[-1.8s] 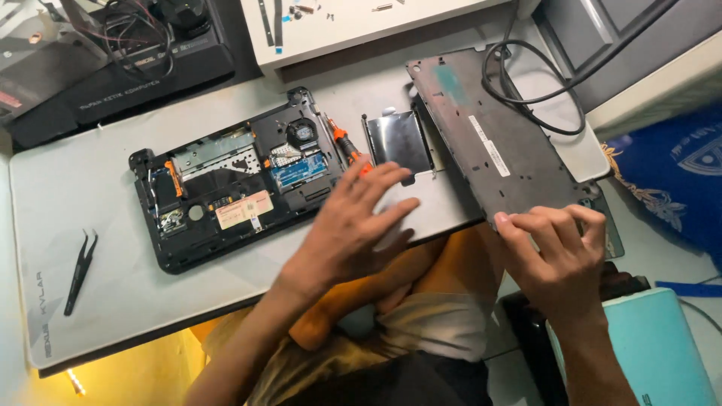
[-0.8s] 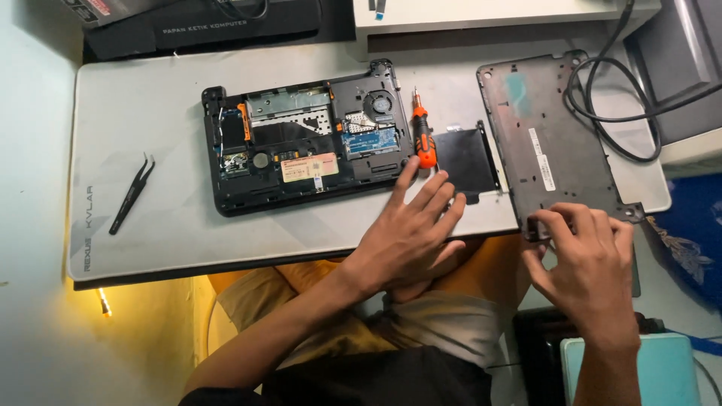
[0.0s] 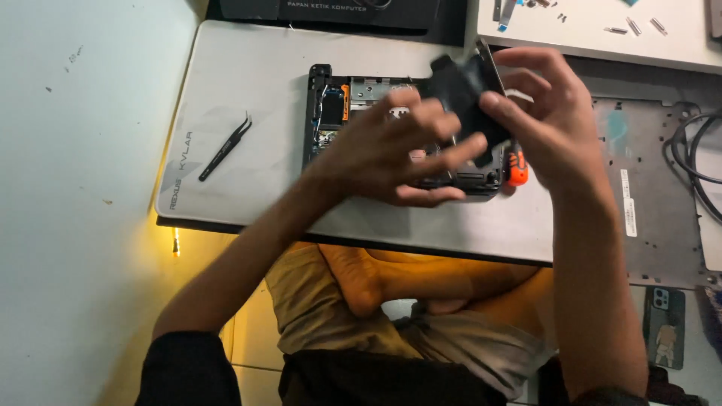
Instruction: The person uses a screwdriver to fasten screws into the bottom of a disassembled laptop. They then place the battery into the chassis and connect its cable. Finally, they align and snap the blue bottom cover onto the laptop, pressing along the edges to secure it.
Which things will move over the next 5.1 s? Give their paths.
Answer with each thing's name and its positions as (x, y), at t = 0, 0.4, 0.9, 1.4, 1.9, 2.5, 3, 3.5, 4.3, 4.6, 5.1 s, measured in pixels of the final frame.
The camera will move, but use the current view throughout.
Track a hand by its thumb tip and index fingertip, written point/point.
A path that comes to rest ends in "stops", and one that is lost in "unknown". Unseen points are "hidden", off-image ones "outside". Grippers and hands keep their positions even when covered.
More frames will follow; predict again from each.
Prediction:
black HP battery pack: (465, 99) (411, 99) (421, 63) (403, 106) (404, 103) (388, 108) (382, 111) (392, 104) (389, 112) stops
left hand: (454, 181)/(474, 135) (370, 60)/(370, 68) (363, 57)/(364, 39) (347, 76)/(353, 77) (348, 73)/(349, 78) (349, 69)/(357, 68) (345, 66)/(355, 61) (353, 57)/(361, 51) (348, 72)/(358, 72) stops
right hand: (482, 106)/(494, 74) (391, 63)/(386, 64) (417, 62)/(421, 52) (435, 105)/(407, 95) (438, 99)/(406, 89) (448, 91)/(414, 76) (425, 73)/(420, 72) (429, 66)/(422, 61) (430, 79)/(426, 76) (428, 79)/(425, 80) (451, 71)/(430, 77)

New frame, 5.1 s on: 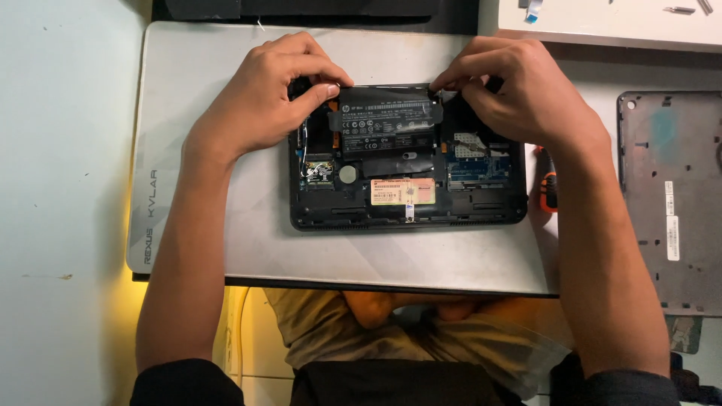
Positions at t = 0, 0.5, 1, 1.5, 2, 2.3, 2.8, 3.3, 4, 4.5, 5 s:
black HP battery pack: (387, 123) (387, 126) (386, 128) (374, 133) (378, 128) (383, 131) (383, 131) (383, 131) (386, 133) stops
right hand: (465, 79)/(437, 87) (475, 88)/(441, 87) (485, 85)/(452, 80) (470, 88)/(447, 84) (430, 99)/(429, 95) (436, 98)/(434, 98) (435, 96)/(435, 96) (434, 90)/(435, 95) (478, 77)/(463, 73) (438, 102)/(431, 90) (460, 100)/(433, 88)

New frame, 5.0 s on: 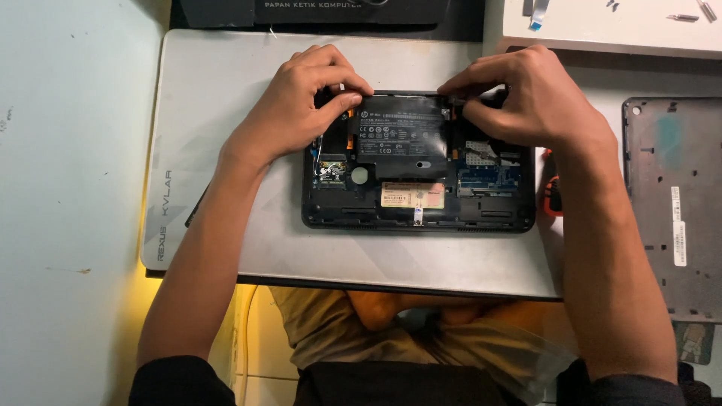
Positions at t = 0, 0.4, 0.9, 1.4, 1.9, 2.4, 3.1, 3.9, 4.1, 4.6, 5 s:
left hand: (359, 97)/(369, 97) (357, 96)/(369, 95) (337, 105)/(337, 100) (350, 160)/(344, 154) (348, 157)/(343, 155) (342, 152)/(342, 149) (351, 158)/(351, 155) (356, 153)/(352, 157) (362, 152)/(352, 154) (353, 177)/(363, 152) (372, 196)/(351, 146)
right hand: (469, 104)/(443, 93) (463, 129)/(455, 117) (429, 201)/(413, 139) (413, 149)/(421, 145) (422, 155)/(423, 146) (444, 130)/(443, 127) (450, 122)/(449, 120) (449, 108)/(449, 104) (442, 110)/(442, 104) (380, 135)/(363, 86) (380, 146)/(362, 86)

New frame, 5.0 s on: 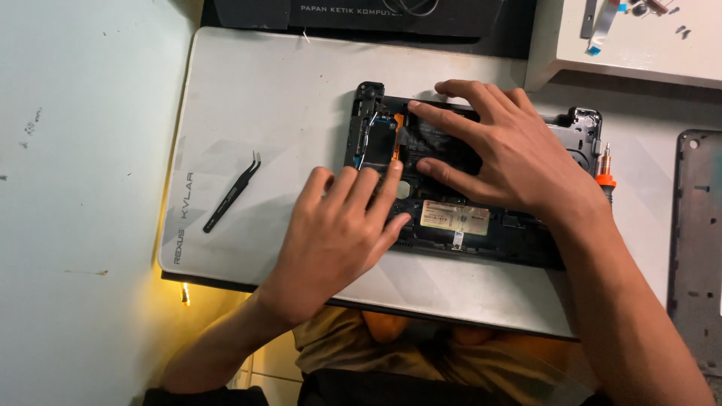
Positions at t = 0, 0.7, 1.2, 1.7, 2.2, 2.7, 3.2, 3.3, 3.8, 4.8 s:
left hand: (410, 215)/(393, 163) (398, 212)/(396, 171) (420, 215)/(400, 145) (463, 245)/(461, 164) (458, 244)/(416, 159) (503, 187)/(467, 98) (496, 182)/(465, 96) (491, 179)/(447, 92) (516, 271)/(499, 176) (443, 300)/(410, 227)
right hand: (423, 166)/(410, 102) (420, 168)/(417, 146) (464, 140)/(457, 120) (468, 145)/(457, 110) (508, 140)/(484, 114) (505, 121)/(502, 106) (490, 104)/(503, 107) (495, 106)/(505, 108) (514, 91)/(510, 101) (641, 301)/(699, 237)

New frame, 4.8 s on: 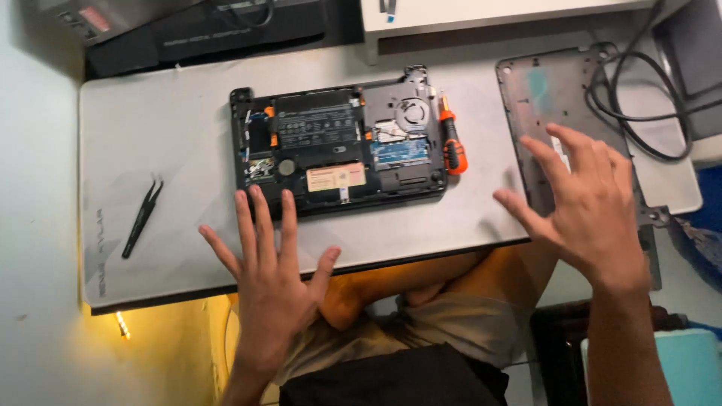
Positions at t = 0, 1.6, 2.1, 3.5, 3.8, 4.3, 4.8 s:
blue laptop bottom cover with gray inside: (562, 130) (440, 233) (310, 173) (341, 120) (335, 122) (335, 129) (339, 135)
left hand: (345, 251)/(292, 193) (259, 401)/(283, 270) (287, 225)/(311, 199) (270, 156)/(212, 116) (273, 163)/(216, 123) (270, 170)/(211, 127) (270, 178)/(225, 135)
right hand: (496, 200)/(521, 137) (549, 161)/(538, 126) (330, 288)/(280, 204) (406, 151)/(417, 88) (413, 153)/(424, 90) (421, 161)/(430, 102) (418, 168)/(409, 122)

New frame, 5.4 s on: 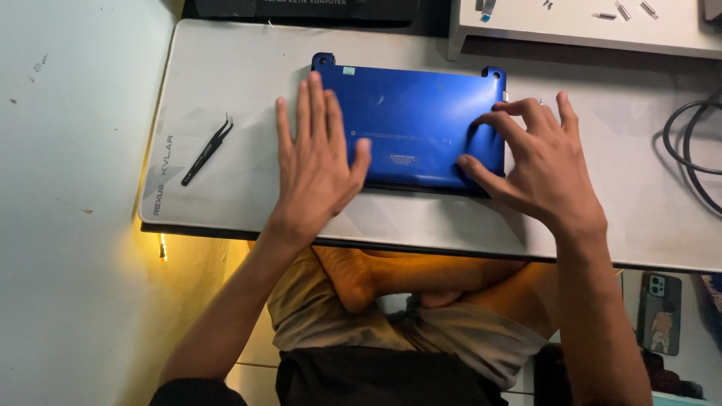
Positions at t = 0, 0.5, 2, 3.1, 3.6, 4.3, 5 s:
blue laptop bottom cover with gray inside: (408, 126) (411, 135) (389, 106) (400, 129) (410, 136) (398, 136) (405, 145)
black laptop chassis: (406, 135) (409, 136) (399, 79) (403, 101) (408, 112) (401, 111) (409, 125)
left hand: (375, 143)/(339, 84) (443, 134)/(436, 61) (372, 51)/(336, 3) (351, 101)/(276, 28) (351, 115)/(262, 46) (321, 94)/(271, 49) (226, 28)/(288, 86)
right hand: (461, 161)/(478, 117) (429, 117)/(442, 67) (409, 103)/(472, 23) (367, 115)/(458, 82) (368, 118)/(461, 97) (354, 99)/(438, 95) (347, 117)/(445, 117)

